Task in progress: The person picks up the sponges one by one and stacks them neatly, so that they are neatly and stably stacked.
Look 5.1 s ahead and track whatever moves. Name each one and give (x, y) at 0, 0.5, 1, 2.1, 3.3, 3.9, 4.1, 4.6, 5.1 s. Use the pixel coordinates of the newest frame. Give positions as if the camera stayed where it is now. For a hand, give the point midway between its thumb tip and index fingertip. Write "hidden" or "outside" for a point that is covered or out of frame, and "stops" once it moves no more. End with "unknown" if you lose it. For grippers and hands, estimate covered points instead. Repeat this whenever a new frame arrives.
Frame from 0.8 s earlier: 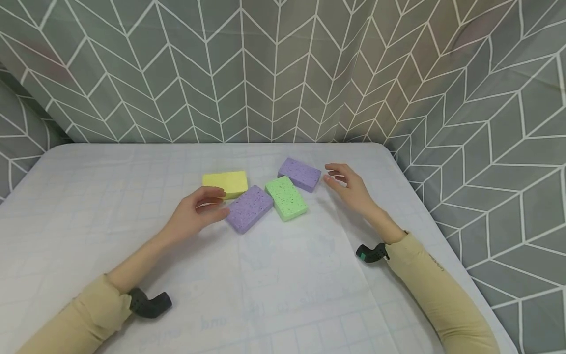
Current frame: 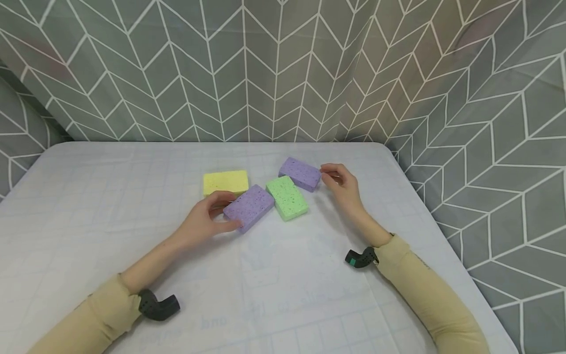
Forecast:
left hand: (234, 211) (237, 215) (237, 215) (232, 211) (224, 202) stops
right hand: (322, 171) (318, 176) (316, 180) (311, 185) (308, 184) (307, 185) (305, 186) (300, 190) (296, 193)

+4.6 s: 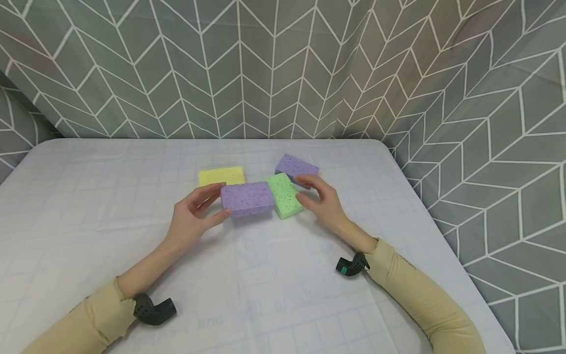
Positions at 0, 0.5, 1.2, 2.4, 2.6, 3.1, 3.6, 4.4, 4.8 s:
purple sponge: (248, 199) (250, 200) (256, 205) (260, 214) (260, 216) (261, 221) (261, 227) (262, 226) (261, 222)
left hand: (221, 199) (223, 200) (228, 207) (232, 216) (232, 217) (233, 223) (235, 228) (237, 228) (237, 223)
right hand: (296, 188) (293, 191) (283, 204) (281, 212) (281, 213) (280, 219) (283, 226) (282, 226) (281, 221)

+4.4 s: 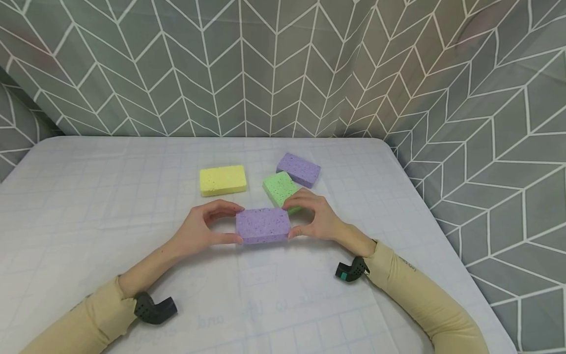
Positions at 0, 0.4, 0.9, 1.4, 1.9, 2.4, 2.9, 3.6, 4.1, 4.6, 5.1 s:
right hand: (283, 225) (282, 220) (280, 217) (281, 219) (281, 223) (280, 220) (280, 221) (280, 220) (280, 220) (280, 216) (284, 207)

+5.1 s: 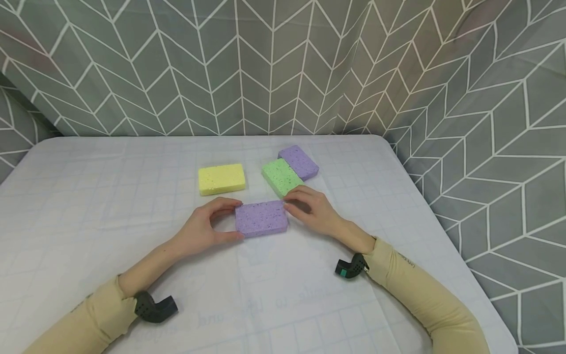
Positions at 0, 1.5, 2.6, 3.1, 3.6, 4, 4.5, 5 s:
right hand: (283, 204) (293, 191) stops

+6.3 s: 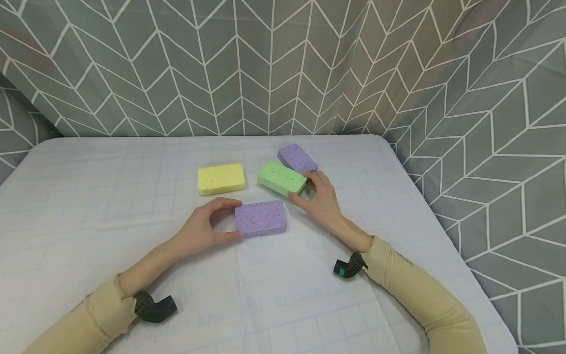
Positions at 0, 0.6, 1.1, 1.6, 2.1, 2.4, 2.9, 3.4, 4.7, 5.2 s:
green sponge: (282, 179) (281, 179) (280, 180) (281, 180) (280, 181) (280, 181) (279, 182) (277, 184) (275, 188) (274, 188)

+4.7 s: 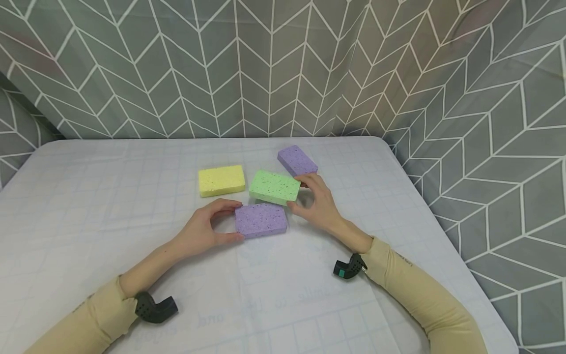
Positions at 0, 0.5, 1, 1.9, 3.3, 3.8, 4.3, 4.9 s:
green sponge: (275, 188) (274, 188) (272, 188) (272, 190) (267, 196) (266, 199) stops
right hand: (289, 192) (289, 192) (288, 192) (287, 193) (284, 198) (283, 201) stops

